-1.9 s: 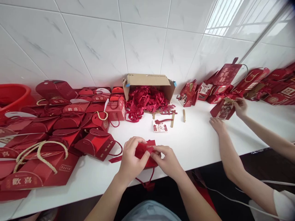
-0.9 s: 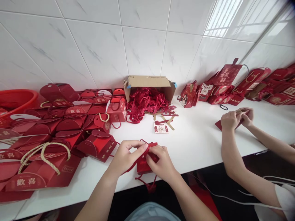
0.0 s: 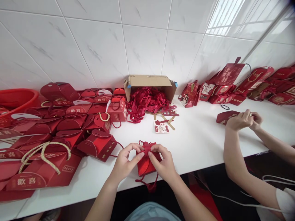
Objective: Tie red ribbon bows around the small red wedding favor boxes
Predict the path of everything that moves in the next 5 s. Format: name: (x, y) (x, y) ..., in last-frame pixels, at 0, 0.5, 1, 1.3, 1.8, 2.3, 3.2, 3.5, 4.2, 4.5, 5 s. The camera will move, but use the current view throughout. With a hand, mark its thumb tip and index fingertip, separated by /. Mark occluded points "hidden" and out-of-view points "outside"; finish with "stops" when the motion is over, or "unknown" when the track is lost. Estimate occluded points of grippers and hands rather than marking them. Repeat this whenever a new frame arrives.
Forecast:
red satin ribbon: (147, 149) (148, 152) (149, 148) (151, 154) (151, 158) (150, 160) (150, 165) (150, 163) (150, 163) (150, 162) (150, 159)
left hand: (142, 153)/(140, 155) (143, 153)/(141, 158) (145, 147)/(143, 149) (147, 155)/(150, 155) (145, 158)/(149, 157) (144, 159)/(149, 156) (138, 151)/(142, 153) (142, 156)/(146, 153) (144, 157)/(143, 162) (146, 163)/(143, 165) (147, 153)/(140, 159)
right hand: (150, 153)/(150, 152) (150, 156)/(147, 154) (150, 153)/(146, 157) (156, 153)/(150, 155) (162, 155)/(154, 153) (160, 154)/(157, 146) (156, 160)/(145, 164) (157, 160)/(145, 165) (154, 159)/(145, 167) (154, 160)/(146, 167) (157, 154)/(149, 157)

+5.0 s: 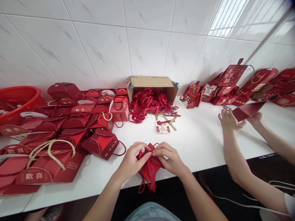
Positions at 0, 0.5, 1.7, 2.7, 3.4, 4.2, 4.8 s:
small red favor box with cord handles: (149, 163) (150, 162) (151, 162) (203, 119) (210, 102) stops
red satin ribbon: (152, 158) (153, 157) (153, 157) (203, 113) hidden hidden hidden
small red favor box with cord handles: (101, 144) (101, 144) (101, 144) (101, 144) (107, 144) (137, 155) (141, 155)
red satin ribbon: hidden hidden hidden hidden hidden (144, 129) (165, 181)
left hand: (149, 152)/(142, 157) (150, 154)/(135, 156) (152, 155)/(137, 156) (118, 169)/(120, 164) (113, 151)/(110, 144) (136, 168)/(139, 160) (160, 201)/(168, 168)
right hand: (158, 153)/(151, 156) (163, 147)/(160, 149) (164, 146)/(163, 145) (190, 148)/(204, 141) (164, 141)/(162, 133) (148, 134)/(147, 135) (163, 201)/(164, 182)

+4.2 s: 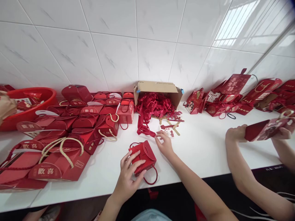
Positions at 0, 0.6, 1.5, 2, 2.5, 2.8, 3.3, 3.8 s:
small red favor box with cord handles: (142, 157) (148, 156) stops
red satin ribbon: (149, 132) (172, 183) (200, 167) (189, 166) (167, 156) (166, 155) (167, 161) (159, 157)
left hand: (141, 170)/(144, 162) (169, 201)/(175, 170) (145, 194)/(137, 206) (128, 166)/(127, 169) (149, 154)/(152, 148) (149, 154)/(151, 148) (148, 151)/(150, 154) (142, 152)/(143, 152)
right hand: (153, 137)/(152, 138) (171, 202)/(171, 184) (234, 147)/(229, 150) (204, 139)/(203, 146) (161, 150)/(170, 162) (162, 151)/(171, 161) (158, 152)/(163, 162) (161, 145)/(158, 149)

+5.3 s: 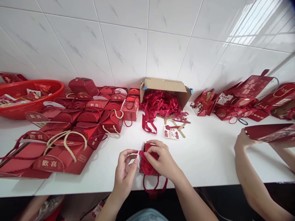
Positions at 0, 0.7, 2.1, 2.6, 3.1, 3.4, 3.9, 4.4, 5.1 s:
red satin ribbon: (146, 157) (137, 156) (159, 157) (161, 155) (154, 156) (155, 153) (158, 153) (158, 151) (165, 130)
left hand: (137, 159)/(134, 153) (116, 152)/(113, 154) (138, 167)/(141, 160) (134, 156)/(135, 153) unknown
right hand: (146, 154)/(146, 158) (169, 154)/(170, 149) (166, 168)/(161, 164) (173, 155)/(170, 153) (181, 153)/(180, 153) (194, 148)/(191, 148) (188, 132)/(185, 129) (177, 128)/(174, 127) (171, 128)/(165, 123)

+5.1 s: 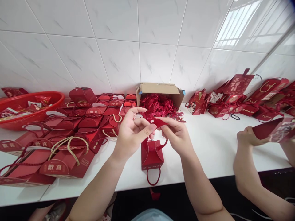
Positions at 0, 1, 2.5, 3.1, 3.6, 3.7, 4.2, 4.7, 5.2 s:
red satin ribbon: (156, 126) (155, 131) (152, 152) (157, 150) (153, 146) (151, 148) (150, 148) (154, 142) (152, 148)
left hand: (155, 125)/(147, 114) (143, 128)/(142, 121) (146, 152)/(135, 157) (158, 155)/(155, 147) (150, 148)/(151, 144) (147, 152)/(149, 144) (144, 148)/(140, 161) (155, 139)/(157, 132) (149, 152)/(149, 152)
right hand: (162, 124)/(156, 120) (174, 131)/(169, 126) (161, 152)/(170, 156) (169, 151)/(165, 154) (156, 151)/(151, 148) (155, 149)/(151, 151) (154, 147)/(151, 148) (152, 149)/(151, 155) (154, 149)/(156, 147)

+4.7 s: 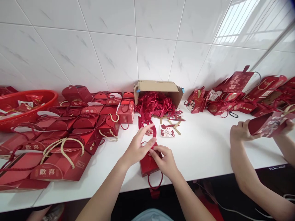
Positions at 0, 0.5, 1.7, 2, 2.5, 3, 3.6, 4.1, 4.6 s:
small red favor box with cord handles: (149, 161) (150, 159) (151, 159) (150, 160) (148, 161) (146, 158) (145, 156) (144, 161) (145, 158)
red satin ribbon: (153, 142) (151, 149) (151, 148) (152, 150) (155, 158) (151, 158) (150, 157) (150, 164) (148, 161)
left hand: (154, 140)/(156, 133) (148, 153)/(148, 153) (149, 149)/(149, 151) (149, 153)/(151, 155) (146, 154)/(148, 156) (140, 150)/(140, 153) (142, 154)/(140, 154) (146, 156)/(138, 158) (144, 151)/(137, 154)
right hand: (151, 150)/(150, 156) (153, 150)/(155, 147) (153, 149)/(150, 155) (156, 150)/(152, 152) (160, 155)/(154, 153) (160, 151)/(148, 151) (154, 151)/(145, 149) (155, 157)/(144, 163) (156, 156)/(145, 159)

